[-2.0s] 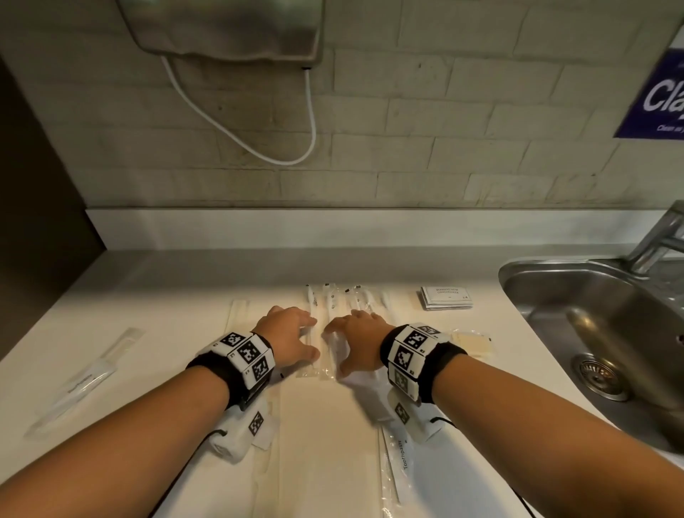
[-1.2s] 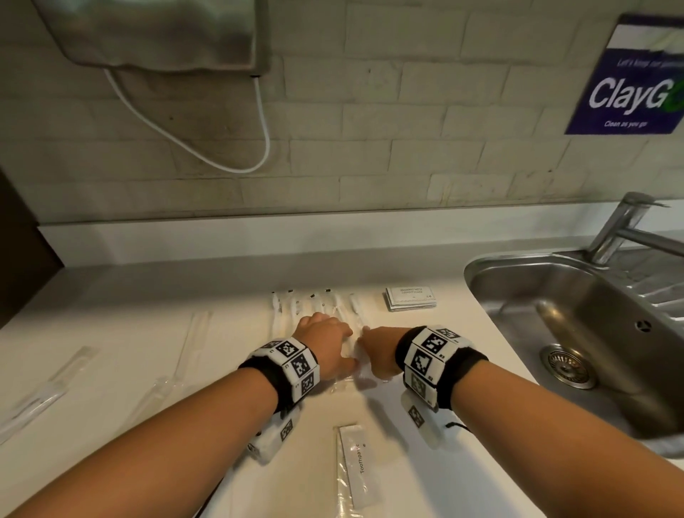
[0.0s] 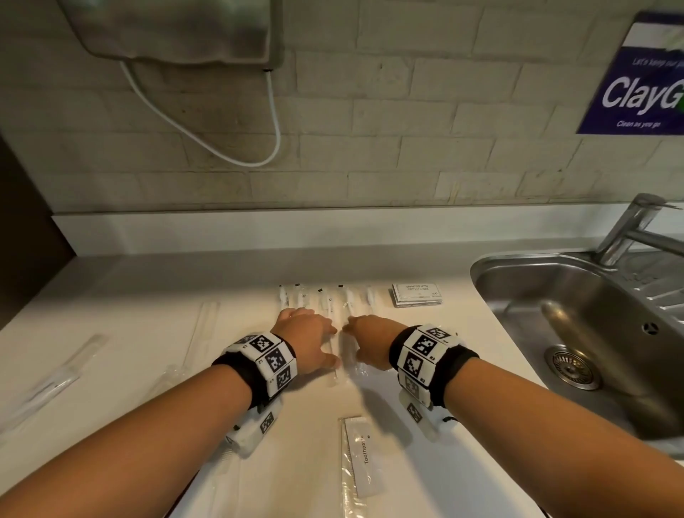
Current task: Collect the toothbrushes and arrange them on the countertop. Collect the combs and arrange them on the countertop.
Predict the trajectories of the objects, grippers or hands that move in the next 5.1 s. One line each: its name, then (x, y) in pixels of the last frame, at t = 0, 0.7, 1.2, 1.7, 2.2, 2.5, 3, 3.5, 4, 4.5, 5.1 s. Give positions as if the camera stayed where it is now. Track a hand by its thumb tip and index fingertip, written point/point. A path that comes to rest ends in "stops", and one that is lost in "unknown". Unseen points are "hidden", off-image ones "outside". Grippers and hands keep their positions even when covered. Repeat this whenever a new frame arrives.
wrapped white toothbrush: (283, 310) (282, 302) (280, 328) (276, 320) stops
wrapped white toothbrush: (301, 301) (302, 326) (298, 318) stops
wrapped cream comb: (53, 381) (53, 381) (53, 381) (53, 381) (53, 381) (53, 381) (53, 381) (53, 381) (53, 381) (50, 379) (100, 355)
wrapped cream comb: (222, 486) (222, 486) (222, 486) (222, 486) (222, 486) (222, 486) (202, 437) (182, 385) (95, 418) (5, 436) (58, 404)
wrapped cream comb: (352, 477) (352, 477) (352, 477) (352, 477) (352, 477) (368, 503) (299, 447) (223, 434) (124, 428) hidden hidden
wrapped cream comb: (162, 385) (162, 385) (162, 385) (162, 385) (162, 385) (162, 385) (162, 385) (162, 385) (162, 385) (162, 385) (144, 443)
white toothpaste sachet: (363, 455) (363, 455) (363, 455) (363, 455) (363, 455) (372, 483) (301, 468) (215, 378) (186, 390) (179, 414) (204, 449)
left hand: (344, 356)/(337, 326) (313, 337)/(308, 313) (283, 346)/(284, 323) (283, 344)/(284, 322) (265, 373)/(234, 384) (255, 439)/(219, 426) (193, 433)/(190, 442) (179, 377)/(172, 364) (100, 385)/(125, 386) (52, 381)/(39, 384) (84, 374)/(73, 363)
right hand: (359, 352)/(348, 333) (334, 341)/(328, 328) (299, 362)/(298, 341) (301, 360)/(301, 345) (336, 428)/(365, 420) (351, 451)/(362, 446) (289, 458)/(297, 458) (204, 397)/(213, 397) (177, 397)/(194, 368) (182, 406)/(189, 385) (114, 454)/(103, 449)

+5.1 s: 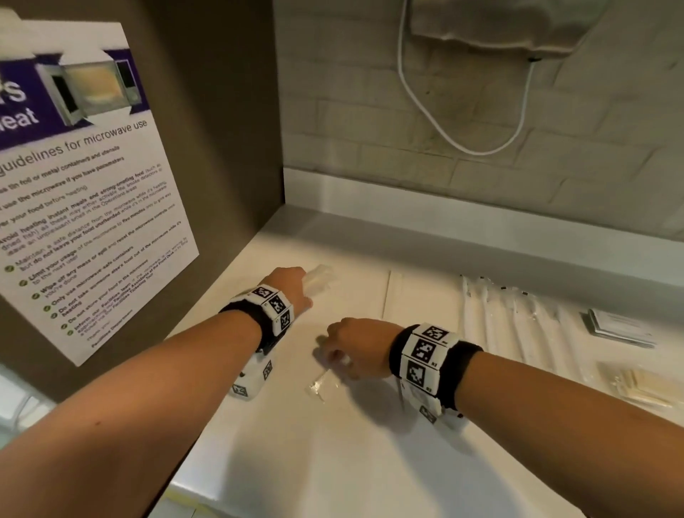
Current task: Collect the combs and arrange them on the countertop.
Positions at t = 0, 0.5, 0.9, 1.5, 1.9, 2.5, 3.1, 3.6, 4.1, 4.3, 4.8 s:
wrapped cream comb: (393, 298) (393, 298) (393, 298) (393, 298) (393, 298) (394, 285) (424, 303) (430, 315) (419, 317) stops
wrapped cream comb: (305, 288) (321, 281) (346, 260) (336, 265) (333, 269) (355, 255) (392, 265) (399, 261) (375, 245) (385, 233) (352, 251)
wrapped cream comb: (307, 318) (332, 309) (353, 302) (359, 287) (354, 294) (369, 281) (393, 294) (396, 298) (377, 284) (368, 279) (347, 263)
wrapped cream comb: hidden hidden hidden (325, 315) (320, 317) (344, 297) hidden hidden hidden (400, 272) (399, 260)
wrapped cream comb: (329, 372) (363, 268) (376, 282) (356, 289) (351, 296) (365, 285) (388, 299) (395, 301) (401, 302) (413, 303) (413, 303)
white toothpaste sachet: (412, 399) (430, 434) stops
white toothpaste sachet: hidden (394, 342) (394, 342) (397, 349) (385, 380) (391, 392) stops
left hand: (310, 300)/(300, 289) (333, 293)/(325, 297) (365, 257)/(365, 266) (359, 265)/(350, 252) (353, 274)/(343, 258) (371, 266)/(364, 263) (396, 284)/(383, 284) (403, 287)/(388, 282) (378, 264)/(367, 263) (387, 252)/(382, 253) (354, 251)/(351, 254)
right hand: (344, 372)/(332, 365) (372, 271)/(372, 266) (385, 291)/(372, 284) (393, 336)/(394, 332) (390, 380)/(380, 371) (369, 300)/(402, 289) (433, 309)/(435, 313) (415, 300)/(418, 292) (388, 311)/(393, 294) (370, 275)/(391, 256) (394, 271)/(396, 259)

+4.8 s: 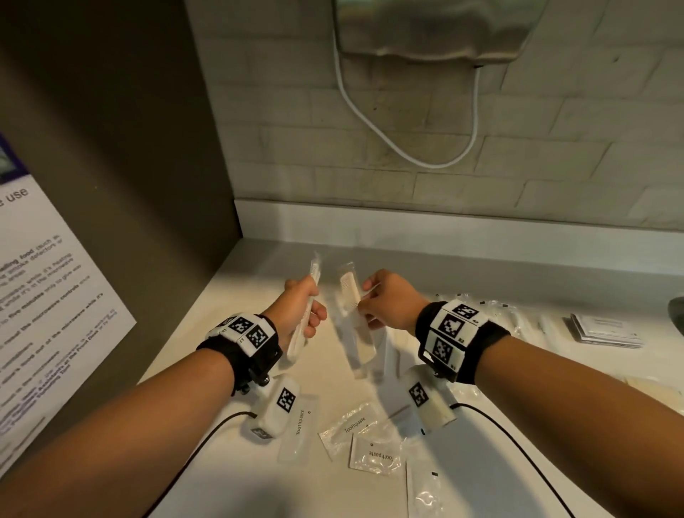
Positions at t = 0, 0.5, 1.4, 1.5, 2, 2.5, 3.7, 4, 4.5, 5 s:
wrapped cream comb: (392, 355) hidden hidden hidden (401, 342) (416, 341) (398, 317) stops
wrapped cream comb: (305, 310) (308, 327) (284, 341) (308, 332) stops
wrapped cream comb: (302, 320) (321, 330) (317, 344) (340, 332) (340, 332) (340, 332) hidden hidden (340, 311) (319, 334)
wrapped cream comb: (357, 318) (337, 332) (333, 361) (356, 351) (356, 351) (388, 332) (360, 352) (365, 351) (368, 348) (361, 346)
wrapped cream comb: (385, 350) (385, 350) (385, 350) (385, 350) (385, 350) (385, 350) (384, 339) (384, 339) (386, 335) (375, 313)
left hand: (316, 291)/(316, 292) (324, 317)/(312, 314) (305, 325)/(286, 308) (316, 326)/(295, 296) (383, 368)/(379, 332) (387, 366)/(385, 331) (358, 368)/(353, 333) (368, 363)/(362, 328) (362, 351)/(356, 319) (333, 364)/(330, 329)
right hand: (363, 308)/(364, 292) (350, 331)/(356, 309) (326, 357)/(324, 334) (347, 346)/(346, 322) (404, 375)/(401, 340) (411, 374)/(410, 340) (377, 369)/(383, 339) (379, 370)/(384, 339) (375, 366)/(381, 329) (350, 364)/(360, 334)

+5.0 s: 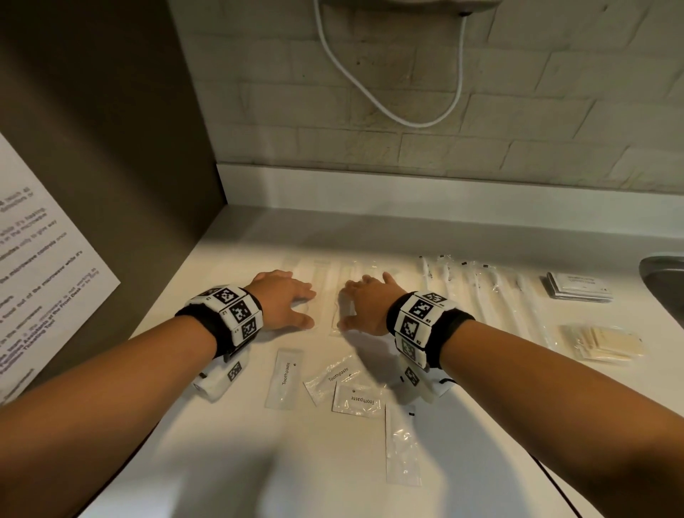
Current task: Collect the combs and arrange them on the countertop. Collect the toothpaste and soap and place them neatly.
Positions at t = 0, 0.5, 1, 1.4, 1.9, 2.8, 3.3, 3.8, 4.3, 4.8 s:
wrapped cream comb: (286, 271) (286, 271) (277, 290) (291, 289) (292, 290) (286, 303) stops
wrapped cream comb: (305, 294) (319, 294) (318, 291) (326, 288) stops
white toothpaste sachet: (284, 378) (284, 378) (284, 378) (284, 378) (284, 378) (304, 364) (337, 343) (334, 342) (316, 362) (303, 355)
white toothpaste sachet: (332, 378) (332, 378) (332, 378) (332, 378) (332, 378) (342, 369) (357, 330) (348, 330) (324, 349) (305, 350)
white toothpaste sachet: (381, 382) (381, 382) hidden hidden hidden (359, 383) (388, 341) (376, 333) (361, 340) (316, 316)
left hand: (318, 321)/(316, 290) (322, 317)/(319, 285) (278, 314)/(278, 285) (295, 311)/(294, 284) (294, 311)/(292, 285) (292, 372)/(290, 362) (308, 337)/(340, 339) (329, 324)/(352, 320) (299, 348)/(324, 349) (289, 343)/(317, 334)
right hand: (334, 321)/(345, 294) (336, 321)/(346, 295) (307, 317)/(319, 288) (313, 317)/(323, 294) (308, 319)/(321, 288) (355, 387)/(350, 377) (365, 342)/(363, 315) (347, 333)/(351, 314) (338, 340)/(344, 321) (330, 315)/(334, 311)

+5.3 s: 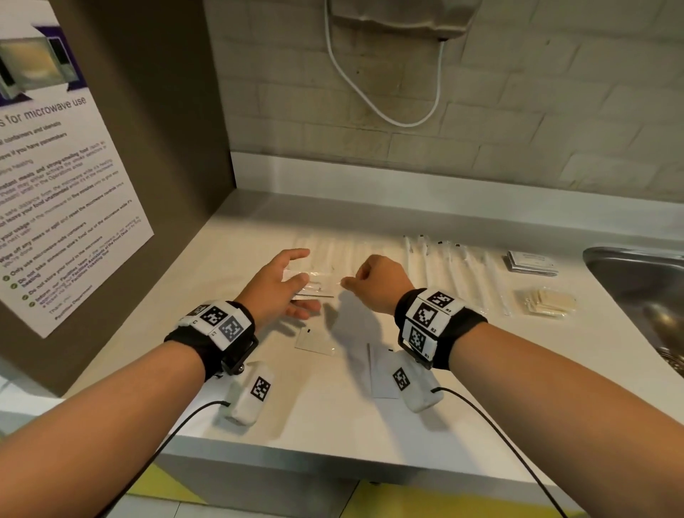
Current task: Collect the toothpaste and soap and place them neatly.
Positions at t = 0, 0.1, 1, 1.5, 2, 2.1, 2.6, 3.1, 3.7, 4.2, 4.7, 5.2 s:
white toothpaste sachet: (310, 284) (303, 279) (292, 282) (281, 289) (302, 293) (307, 289) (310, 283) (329, 275) (369, 295) (414, 280) (428, 336) (424, 346)
white toothpaste sachet: (382, 371) (382, 371) (382, 371) (382, 371) (382, 371) (382, 371) (382, 371) (382, 371) (404, 278) (422, 277) (430, 336) (425, 346)
white toothpaste sachet: (310, 284) (303, 279) (292, 282) (281, 289) (302, 293) (307, 290) (310, 283) (329, 275) (369, 295) (414, 280) (429, 336) (425, 346)
white toothpaste sachet: (317, 341) (317, 341) (316, 344) (318, 305) (336, 285) (337, 267) (326, 268) (332, 275) (378, 295) (426, 279) (439, 335) (434, 346)
white toothpaste sachet: (310, 284) (303, 279) (291, 282) (280, 290) (301, 294) (306, 290) (310, 284) (332, 275) (377, 295) (423, 279) (437, 335) (431, 346)
left hand: (308, 276)/(312, 255) (295, 271)/(305, 260) (285, 279)/(297, 265) (272, 286)/(288, 272) (284, 289)/(313, 276) (286, 290)/(314, 272) (302, 268)/(325, 255) (326, 271)/(339, 255) (365, 289)/(385, 275) (430, 282)/(433, 256) (432, 338)/(427, 328) (420, 358)/(416, 341)
right hand: (342, 281)/(358, 279) (347, 299)/(353, 301) (334, 352)/(335, 340) (342, 309)/(338, 324) (353, 282)/(346, 281) (352, 278)/(349, 268) (325, 285)/(333, 250) (393, 357)/(356, 334) (430, 290)/(447, 286) (445, 286)/(441, 272) (450, 345)/(447, 335) (448, 356)/(443, 346)

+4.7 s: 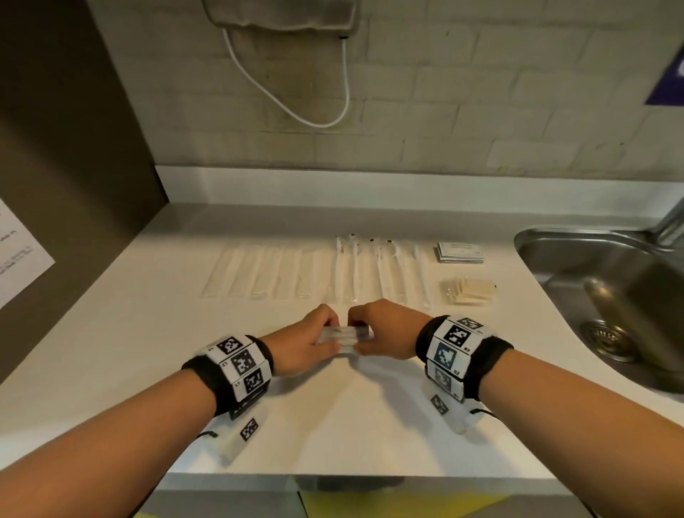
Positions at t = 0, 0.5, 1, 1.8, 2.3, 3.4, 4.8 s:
white toothpaste sachet: (345, 337) (344, 348) (341, 353) (345, 350) (346, 348) (376, 311) (440, 239)
white toothpaste sachet: (345, 337) (344, 348) (341, 354) (345, 350) (346, 349) (377, 311) (448, 237)
white toothpaste sachet: (345, 337) (344, 348) (341, 353) (345, 350) (346, 348) (376, 311) (440, 239)
white toothpaste sachet: (345, 337) (344, 348) (341, 353) (345, 350) (346, 348) (376, 311) (440, 239)
white toothpaste sachet: (345, 337) (344, 348) (341, 353) (345, 350) (346, 348) (376, 311) (440, 239)
left hand: (341, 341)/(336, 331) (332, 361)/(333, 344) (335, 368)/(342, 341) (334, 351)/(339, 319) (332, 345)/(332, 341) (373, 340)/(390, 280) (441, 253)/(443, 232)
right hand: (357, 346)/(357, 336) (357, 358)/(355, 347) (357, 362)/(358, 353) (351, 357)/(352, 353) (352, 357)/(348, 348) (382, 325)/(379, 320) (477, 285)/(467, 262)

